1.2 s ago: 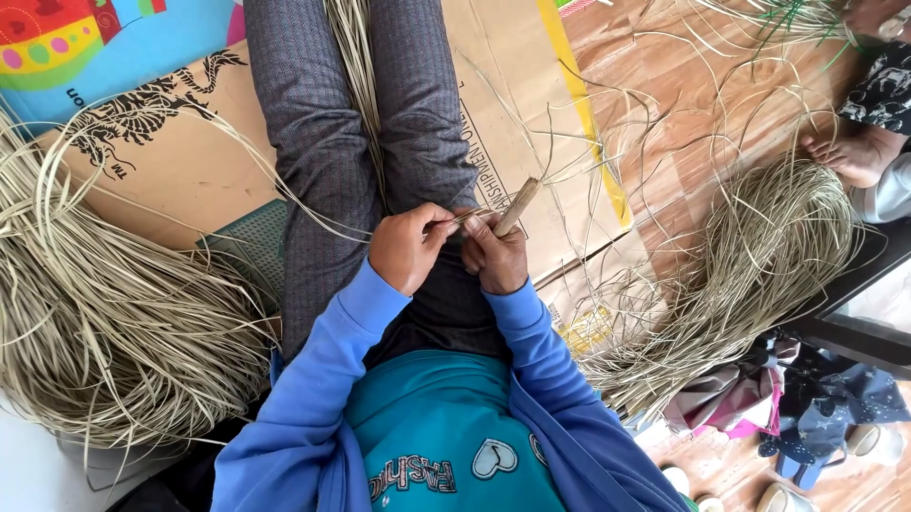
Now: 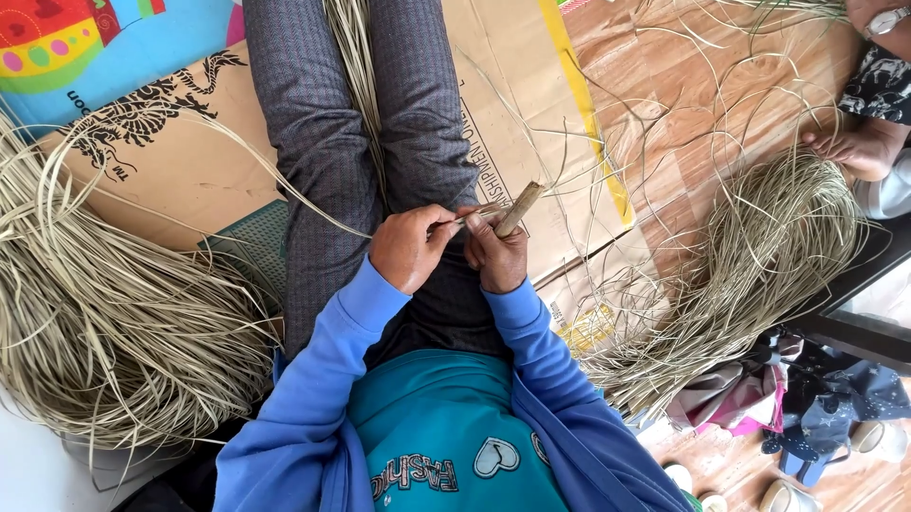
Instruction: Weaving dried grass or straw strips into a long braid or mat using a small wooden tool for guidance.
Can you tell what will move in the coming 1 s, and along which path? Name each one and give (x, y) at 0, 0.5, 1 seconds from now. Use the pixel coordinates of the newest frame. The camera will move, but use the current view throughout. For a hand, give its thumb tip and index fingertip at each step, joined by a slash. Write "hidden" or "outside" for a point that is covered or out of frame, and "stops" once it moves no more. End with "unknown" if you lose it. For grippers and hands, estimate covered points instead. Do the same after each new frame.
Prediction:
small wooden-handled tool: (518, 209) (523, 205) (610, 183)
long pale dried grass strips: (337, 225) (339, 222) (447, 217)
left hand: (450, 228)/(452, 224) (460, 229)/(461, 227) (438, 228)/(432, 237)
right hand: (472, 216)/(465, 209) (479, 211)/(468, 209) (581, 173)/(571, 167)

